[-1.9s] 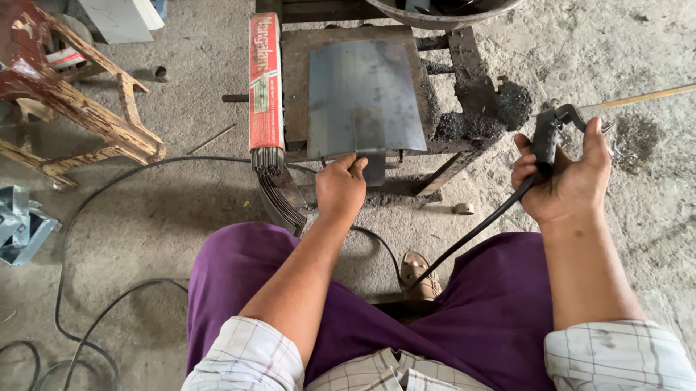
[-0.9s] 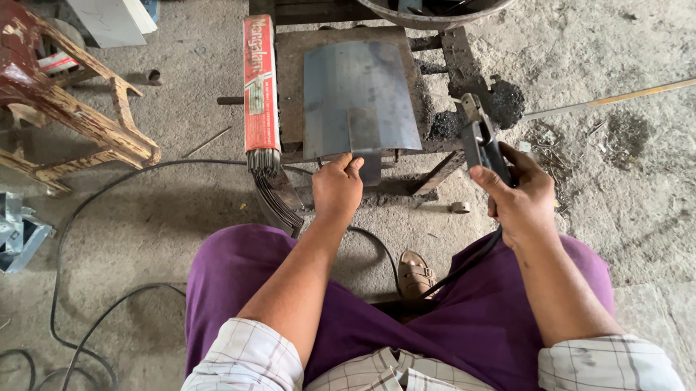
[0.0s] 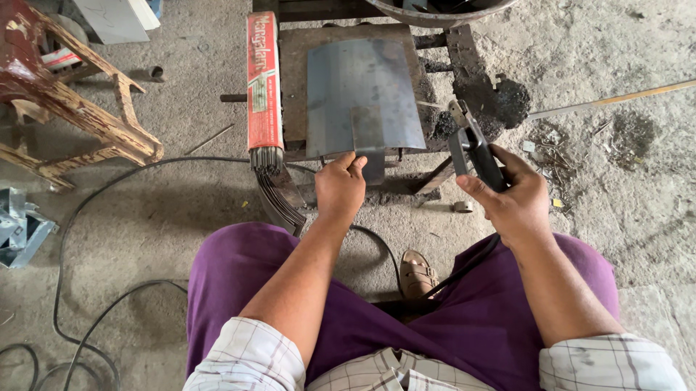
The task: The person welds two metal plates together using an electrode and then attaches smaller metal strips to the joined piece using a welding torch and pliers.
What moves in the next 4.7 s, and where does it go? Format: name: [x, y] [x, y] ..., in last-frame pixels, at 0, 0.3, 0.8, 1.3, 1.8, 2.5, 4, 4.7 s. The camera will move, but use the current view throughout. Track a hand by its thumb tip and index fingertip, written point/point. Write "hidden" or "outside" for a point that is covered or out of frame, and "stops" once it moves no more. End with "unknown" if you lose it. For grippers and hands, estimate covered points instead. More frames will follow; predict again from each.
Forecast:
black welding electrode holder: [474, 147] [468, 150] [464, 154] [453, 158] [469, 148] [454, 159] [458, 161] [472, 164]
right hand: [459, 180]/[487, 152] [448, 192]/[487, 154] [443, 197]/[484, 154] [429, 209]/[472, 155] [443, 194]/[486, 150] [432, 205]/[473, 157] [434, 202]/[476, 155] [451, 208]/[487, 161]

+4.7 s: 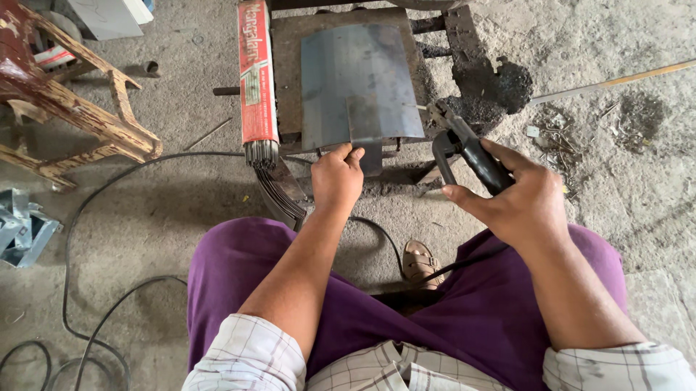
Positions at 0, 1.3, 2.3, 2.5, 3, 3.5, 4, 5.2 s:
black welding electrode holder: [471, 149] [479, 159] [448, 132] [444, 134] [447, 137] [446, 137] [442, 134] [440, 134]
right hand: [450, 195]/[487, 146] [460, 199]/[488, 152] [434, 168]/[462, 130] [429, 169]/[454, 132] [433, 169]/[446, 132] stops

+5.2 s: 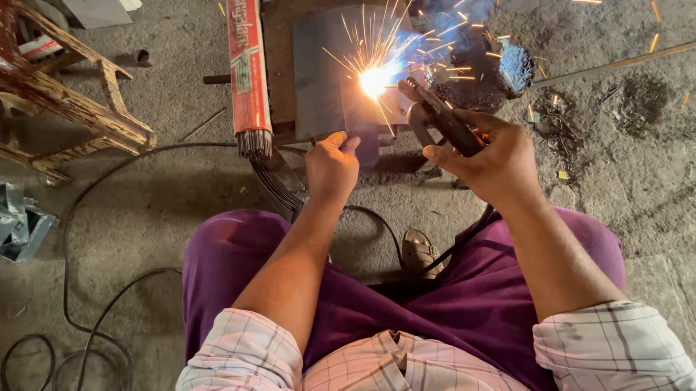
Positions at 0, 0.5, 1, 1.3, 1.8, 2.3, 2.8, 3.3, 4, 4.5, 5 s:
black welding electrode holder: [442, 118] [442, 119] [505, 111] [493, 129] [495, 139] [487, 138] [492, 131] [443, 147] [295, 213] stops
left hand: [354, 139]/[345, 135] [356, 138]/[345, 134] [357, 136]/[348, 130] [358, 139]/[348, 135] [350, 124]/[342, 154] [366, 124]/[364, 117] [364, 133]/[364, 140] [380, 164]/[363, 181] [374, 172]/[365, 175] [373, 174]/[354, 191] [369, 171]/[356, 174]
right hand: [431, 154]/[451, 117] [434, 157]/[448, 118] [541, 113]/[505, 113] [516, 138]/[491, 132] [516, 147]/[493, 140] [509, 143]/[485, 137] [509, 147]/[490, 118] [473, 200]/[459, 134] [271, 282]/[283, 248] [271, 272]/[285, 242] [272, 268]/[280, 249]

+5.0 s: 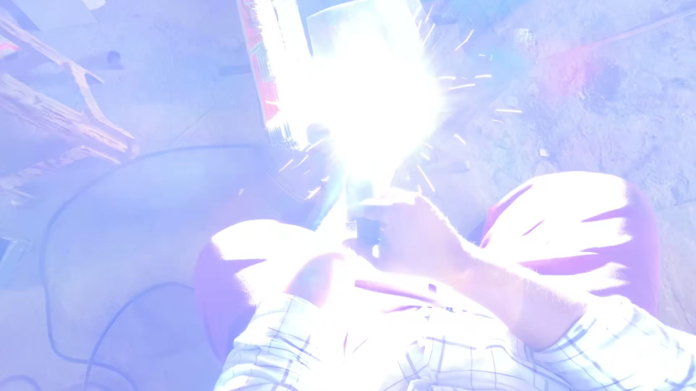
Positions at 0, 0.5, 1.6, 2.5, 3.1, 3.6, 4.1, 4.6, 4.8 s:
black welding electrode holder: [362, 187] [364, 184] [363, 179] [364, 177] [360, 167] [346, 142] [352, 129] stops
left hand: [394, 156]/[380, 161] [394, 159]/[378, 151] [398, 148]/[384, 140] [401, 143]/[390, 136] [395, 146]/[386, 142] [389, 104]/[394, 106] [369, 146]/[378, 147] [367, 153]/[377, 154] [369, 155]/[379, 156]
right hand: [348, 244]/[351, 226] [347, 249]/[362, 223] [346, 241]/[353, 214] [348, 233]/[355, 217] [345, 238]/[346, 203] [329, 206]/[334, 175] [330, 184]/[342, 157] [332, 184]/[340, 162] [333, 184]/[341, 164]

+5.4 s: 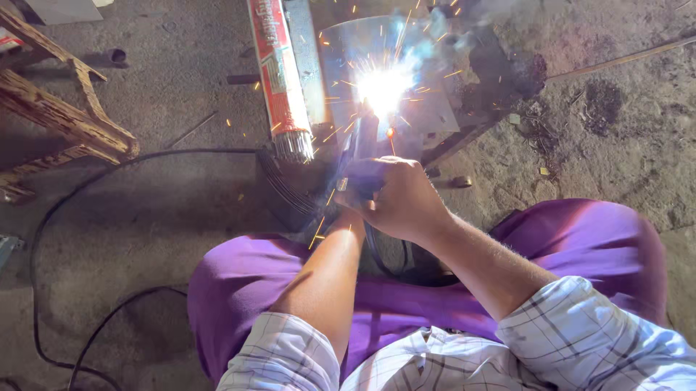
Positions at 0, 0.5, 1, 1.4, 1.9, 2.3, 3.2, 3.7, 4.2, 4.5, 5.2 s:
black welding electrode holder: [364, 144] [363, 147] [365, 144] [366, 144] [363, 145] [366, 159] stops
left hand: [364, 172]/[373, 168] [348, 177]/[359, 169] [358, 167]/[370, 166] [374, 180]/[374, 174] [379, 175]/[383, 167] [384, 179]/[386, 170] [336, 205]/[344, 189] [359, 178]/[366, 166] [378, 169]/[379, 154] [380, 165]/[380, 148] [366, 163]/[378, 148]
right hand: [340, 201]/[350, 184] [341, 200]/[348, 178] [341, 198]/[352, 172] [345, 197]/[354, 174] [336, 205]/[347, 179] [341, 217]/[352, 192] [341, 215]/[352, 187] [352, 211]/[352, 192] [344, 212]/[356, 192] stops

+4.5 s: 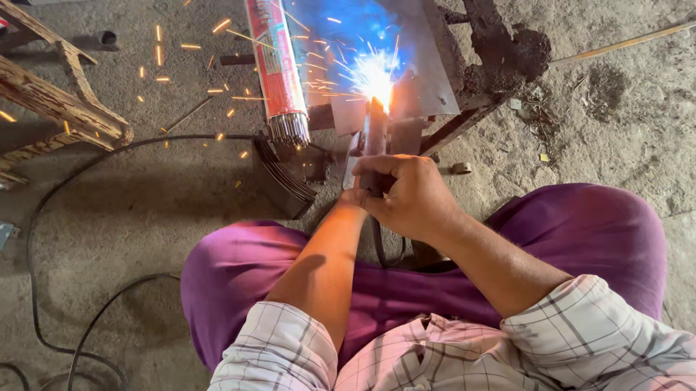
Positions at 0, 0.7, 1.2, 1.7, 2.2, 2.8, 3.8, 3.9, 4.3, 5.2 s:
black welding electrode holder: [373, 141] [374, 145] [475, 88] [478, 118] [471, 120] [466, 120] [464, 123] [465, 123] [463, 124] [463, 132]
thin black ground cable: [378, 250] [378, 251] [404, 222] [412, 219] [414, 216] [416, 217] [412, 219] stops
left hand: [385, 150]/[386, 134] [371, 149]/[383, 133] [413, 186]/[386, 186] [418, 193]/[390, 190] [410, 198]/[388, 200] [409, 198]/[384, 200] [406, 200]/[379, 199] stops
right hand: [348, 196]/[360, 179] [347, 197]/[361, 175] [474, 139]/[484, 96] [509, 135]/[496, 126] [495, 135]/[481, 128] [486, 137]/[475, 129] [485, 140]/[475, 131] [485, 141]/[475, 132] [481, 140]/[472, 132] [491, 146]/[479, 137]

